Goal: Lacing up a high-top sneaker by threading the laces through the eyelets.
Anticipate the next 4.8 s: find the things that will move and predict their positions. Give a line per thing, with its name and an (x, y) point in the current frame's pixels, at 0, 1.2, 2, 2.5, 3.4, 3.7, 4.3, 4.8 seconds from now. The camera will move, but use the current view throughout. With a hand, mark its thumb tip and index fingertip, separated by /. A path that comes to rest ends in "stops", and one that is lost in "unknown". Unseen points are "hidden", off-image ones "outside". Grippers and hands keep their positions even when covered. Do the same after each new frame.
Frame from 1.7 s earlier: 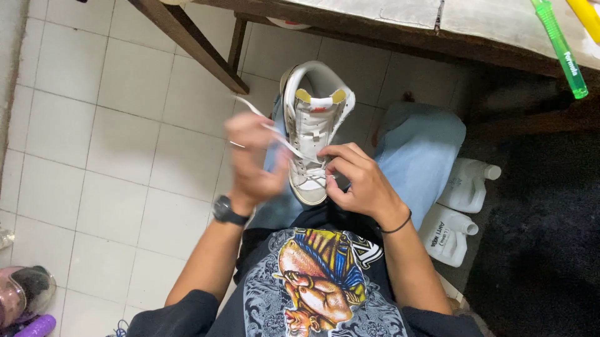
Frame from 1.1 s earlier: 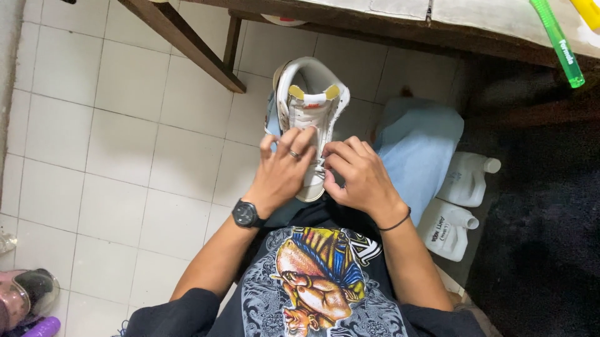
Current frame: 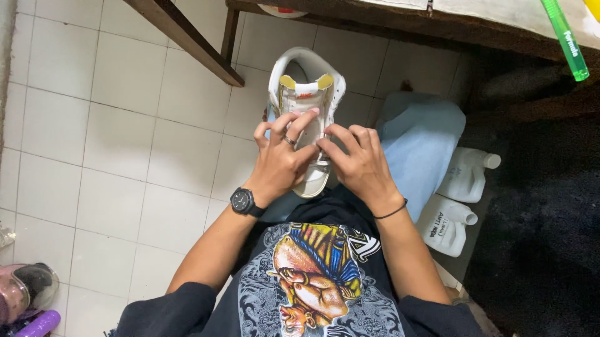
white high-top sneaker: (307, 120) (298, 121) stops
white flat shoelace: (321, 159) (308, 161) (311, 163) (312, 162) (386, 150) (350, 155) (335, 154) (342, 166)
left hand: (318, 147)/(314, 152) (293, 135)/(291, 136) (302, 146)/(296, 150) (314, 173)/(305, 175) (298, 159)/(287, 157) (303, 166)/(289, 162) (324, 196)/(324, 179) (326, 202)/(336, 161)
right hand: (331, 146)/(322, 140) (323, 149)/(322, 145) (321, 147)/(313, 149) (310, 167)/(315, 162) (514, 139)/(513, 128) (362, 158)/(360, 161) (321, 188)/(325, 201) (362, 192)/(359, 204)

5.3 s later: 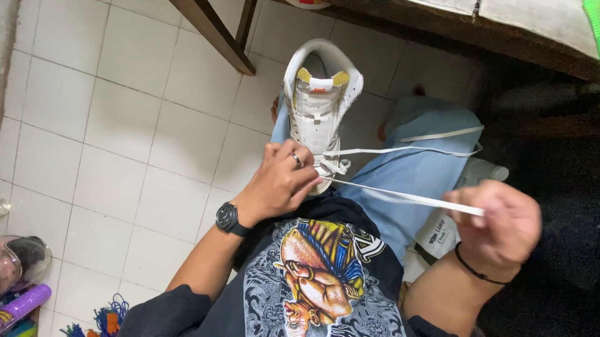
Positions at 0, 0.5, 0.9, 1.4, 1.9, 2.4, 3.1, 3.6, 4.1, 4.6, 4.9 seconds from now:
white flat shoelace: (366, 185) (357, 185) (381, 189) (313, 157) (306, 159) (307, 160) (348, 161) (312, 161) (343, 159) (381, 158) (341, 160)
left hand: (320, 179)/(310, 180) (338, 182)/(336, 180) (321, 174)/(320, 174) (294, 161)/(300, 161) (295, 160)/(294, 168) (303, 154)/(297, 147) (303, 167)/(301, 152) (255, 151)/(244, 155) (310, 177)/(319, 152) (306, 172)/(297, 151) (310, 168)/(300, 149)
right hand: (491, 206)/(477, 227) (381, 186)/(389, 203) (586, 229)/(556, 239) (308, 167)/(308, 163) (319, 155)/(319, 153) (310, 154)/(311, 152) (463, 132)/(459, 136) (353, 157)/(361, 160) (341, 162)/(369, 175) (554, 151)/(548, 159) (356, 155)/(378, 139)

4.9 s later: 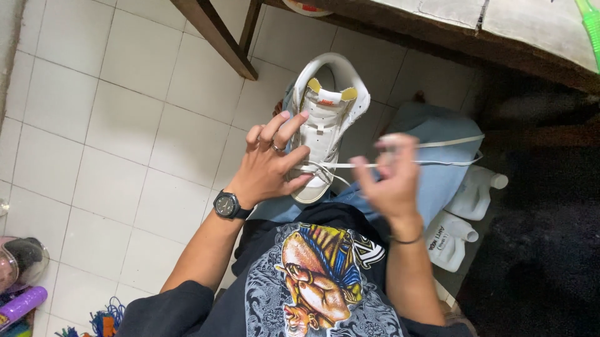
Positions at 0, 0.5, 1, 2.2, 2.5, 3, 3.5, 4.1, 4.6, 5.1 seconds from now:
white flat shoelace: (342, 166) (324, 167) (377, 161) (355, 172) (354, 173) (362, 184) (351, 171) (352, 164) (332, 164) (332, 166)
left hand: (311, 173)/(302, 155) (316, 172)/(302, 156) (318, 172)/(292, 157) (341, 203)/(331, 198) (320, 174)/(316, 180) (347, 207)/(346, 208) (346, 178)/(350, 186) (329, 174)/(328, 171) (326, 146)/(323, 152) (328, 151)/(324, 154)
right hand: (357, 161)/(379, 146) (321, 176)/(331, 172) (489, 162)/(494, 161) (340, 200)/(332, 198) (386, 181)/(383, 193) (429, 202)/(419, 212) (308, 239)/(328, 250) (358, 169)/(349, 167) (336, 166)/(343, 179) (336, 165)/(339, 164)

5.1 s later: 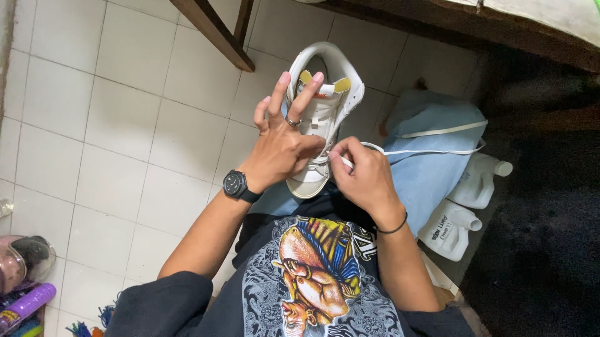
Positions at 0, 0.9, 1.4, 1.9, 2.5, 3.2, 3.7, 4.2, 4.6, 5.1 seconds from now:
white flat shoelace: (330, 157) (316, 160) (319, 157) (306, 146) (320, 164) (326, 162) (317, 160) (327, 162) (318, 159) (312, 161)
left hand: (326, 142)/(322, 145) (315, 132)/(308, 139) (317, 138)/(309, 138) (176, 79)/(183, 82) (312, 139)/(312, 145) (320, 147)/(323, 139) (261, 116)/(254, 114) (317, 151)/(326, 138) (317, 130)/(310, 133) (312, 146)/(296, 153)
right hand: (334, 156)/(337, 155) (317, 164)/(322, 157) (328, 162)/(336, 164) (330, 162)/(338, 166) (330, 163)/(338, 167) (329, 160)/(338, 166) (334, 161)/(340, 166) (336, 142)/(327, 136) (336, 139)/(330, 135) (318, 149)/(328, 151)

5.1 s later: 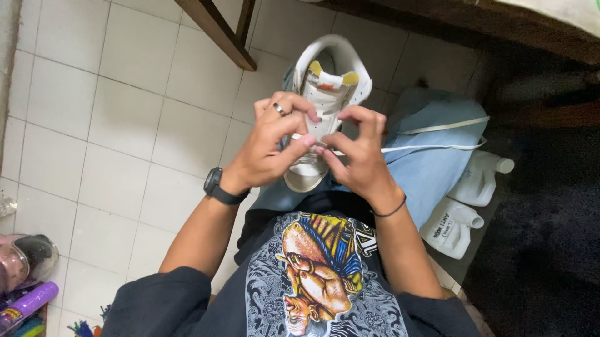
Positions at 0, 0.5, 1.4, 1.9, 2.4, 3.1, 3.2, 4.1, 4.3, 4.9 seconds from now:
white flat shoelace: (314, 154) (445, 170) (380, 150) (360, 176) (339, 174) (315, 164) (312, 163) (312, 155) (307, 160) (291, 155)
left hand: (315, 139)/(299, 147) (431, 173)/(452, 155) (357, 171)/(389, 134) (308, 162)/(302, 164) (324, 172)/(317, 172) (340, 179)/(342, 161) (337, 175)/(340, 161) (325, 178)/(324, 182) (299, 162)/(305, 159) (290, 150)/(299, 153)
right hand: (320, 143)/(330, 145) (327, 177)/(333, 170) (364, 202)/(357, 216) (474, 218)/(458, 229) (367, 178)/(369, 195) (340, 158)/(335, 173) (340, 156)/(325, 169) (334, 161)/(333, 175) (316, 154)/(322, 123) (288, 166)/(291, 162)

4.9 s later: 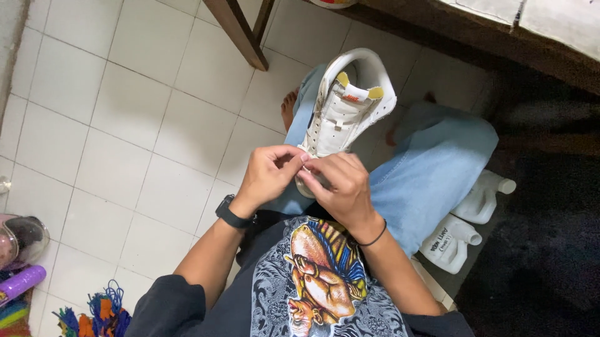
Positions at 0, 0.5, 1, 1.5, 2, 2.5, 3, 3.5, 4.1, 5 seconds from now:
white high-top sneaker: (341, 120) (341, 122) (346, 123) (339, 128) stops
white flat shoelace: (306, 159) (317, 166) (324, 162) (353, 169) (329, 176) (327, 166) (320, 163) (358, 155) (328, 169) (328, 168)
left hand: (304, 154)/(313, 157) (311, 151)/(305, 155) (334, 173)/(317, 145) (330, 180)/(316, 151) (314, 171)/(314, 153) (291, 147)/(321, 136) (293, 159)/(313, 132) (316, 177)/(307, 151) (307, 163)/(315, 158) (317, 172)/(314, 169)
right hand: (302, 170)/(305, 166) (322, 148)/(323, 147) (338, 150)/(340, 156) (496, 155)/(485, 151) (342, 157)/(343, 159) (343, 165)/(350, 152) (332, 157)/(336, 157) (451, 150)/(443, 148) (334, 170)/(334, 157) (330, 163)/(336, 166)

